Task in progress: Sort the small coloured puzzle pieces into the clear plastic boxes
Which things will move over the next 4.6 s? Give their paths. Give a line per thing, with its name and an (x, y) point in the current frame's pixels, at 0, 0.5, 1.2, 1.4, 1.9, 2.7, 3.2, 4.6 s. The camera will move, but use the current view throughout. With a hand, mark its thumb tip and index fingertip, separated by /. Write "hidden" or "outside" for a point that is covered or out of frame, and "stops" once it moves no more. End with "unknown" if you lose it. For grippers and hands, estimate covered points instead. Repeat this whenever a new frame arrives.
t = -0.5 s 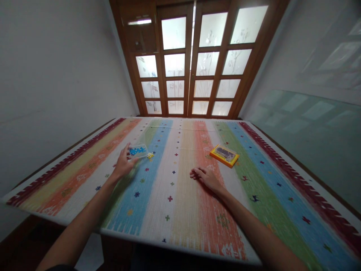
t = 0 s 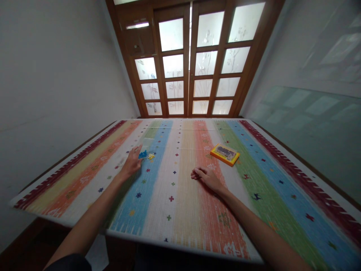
clear plastic hinged box: (144, 149) (152, 150) (153, 140) stops
blue puzzle pieces: (143, 154) (150, 157) stops
left hand: (141, 158)/(144, 145) (141, 157)/(151, 149) (152, 147)/(149, 134) (156, 146)/(154, 139) (152, 148)/(150, 148) (151, 148)/(150, 149) (145, 149)/(145, 145) (160, 156)/(161, 153)

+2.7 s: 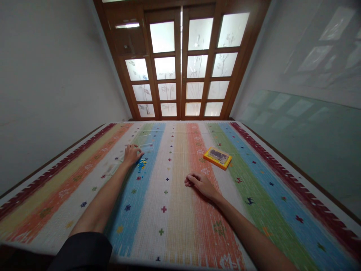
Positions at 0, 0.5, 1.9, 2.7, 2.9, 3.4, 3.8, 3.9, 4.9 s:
clear plastic hinged box: (218, 156) (218, 156) hidden (187, 186) (183, 185) (183, 185) (187, 193) (187, 193) (135, 155)
dark brown puzzle pieces: (218, 156) (218, 156) hidden (187, 186) (182, 186) (183, 189) (186, 194) (186, 195) (134, 160)
left hand: (143, 153)/(141, 154) (136, 154)/(135, 150) (152, 162)/(153, 159) (158, 172)/(163, 162) (181, 197)/(180, 174) (186, 198)/(185, 178) (182, 207)/(181, 173) (181, 209)/(182, 176) (135, 164)/(135, 151)

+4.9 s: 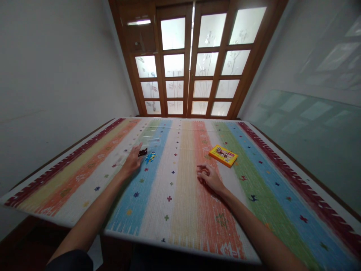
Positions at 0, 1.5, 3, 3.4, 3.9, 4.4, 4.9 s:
clear plastic hinged box: (143, 148) (173, 161) (170, 144) stops
yellow-orange plastic hinged case: (223, 156) (223, 156) (220, 153) (220, 154) (213, 165) (212, 167) (193, 181)
dark brown puzzle pieces: (143, 152) (148, 159) stops
green puzzle pieces: hidden hidden hidden hidden (209, 171) (205, 172) (191, 190)
left hand: (143, 157)/(144, 144) (165, 168)/(164, 155) (157, 154)/(156, 152) (155, 156)/(158, 154) (156, 154)/(157, 153) (153, 153)/(155, 150) (182, 179)/(185, 166)
right hand: (198, 174)/(198, 168) (178, 170)/(179, 172) (219, 157)/(220, 151) (220, 161)/(220, 153) (222, 154)/(220, 154) (222, 158)/(224, 155) (200, 164)/(199, 161)

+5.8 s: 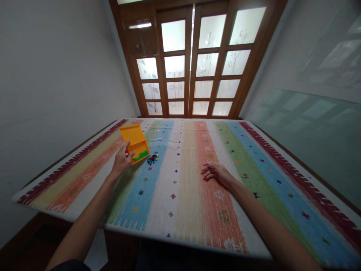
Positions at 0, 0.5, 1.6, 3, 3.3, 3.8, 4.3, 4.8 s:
yellow-orange plastic hinged case: (135, 145) (146, 141) (161, 147) (196, 155) (197, 151) (191, 145) stops
green puzzle pieces: (141, 156) (147, 156) hidden (155, 156) hidden hidden hidden hidden
left hand: (134, 152)/(131, 143) (141, 154)/(144, 143) (153, 155)/(155, 144) (159, 157)/(153, 150) (159, 155)/(158, 155) (160, 155)/(160, 155) (160, 155)/(160, 155) (161, 156)/(160, 152)
right hand: (207, 165)/(204, 167) (205, 165)/(204, 168) (189, 176)/(186, 170) (197, 170)/(199, 174) (195, 163)/(196, 166) (193, 156)/(192, 158) (192, 155)/(191, 156) (195, 155)/(193, 152)

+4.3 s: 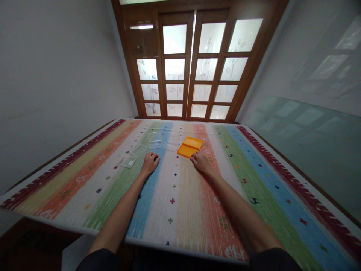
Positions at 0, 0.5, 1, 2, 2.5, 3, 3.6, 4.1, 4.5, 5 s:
right hand: (191, 158)/(191, 159) (195, 158)/(193, 155) (216, 168)/(214, 167) (214, 172)/(212, 172) (213, 174)/(210, 175) stops

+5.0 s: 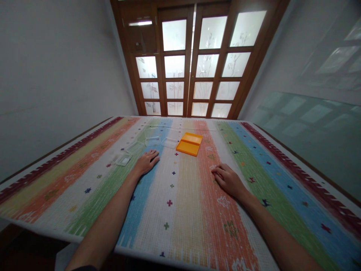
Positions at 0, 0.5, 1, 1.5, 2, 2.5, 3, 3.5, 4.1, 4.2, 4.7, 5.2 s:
left hand: (158, 158)/(160, 154) (156, 158)/(160, 156) (156, 157)/(158, 154) (144, 148)/(151, 149) (159, 158)/(160, 154) (151, 150)/(157, 151) (129, 140)/(133, 155) (158, 151)/(158, 146) (184, 181)/(188, 171) (186, 184)/(189, 174) (185, 190)/(190, 176) (187, 196)/(192, 178)
right hand: (215, 174)/(212, 175) (215, 173)/(211, 175) (215, 173)/(211, 175) (215, 174)/(211, 175) (215, 173)/(212, 175) (215, 173)/(212, 175) (215, 173)/(212, 175) (215, 173)/(212, 175) (210, 182)/(205, 177) (207, 186)/(203, 177) (205, 194)/(199, 178) (202, 195)/(196, 178)

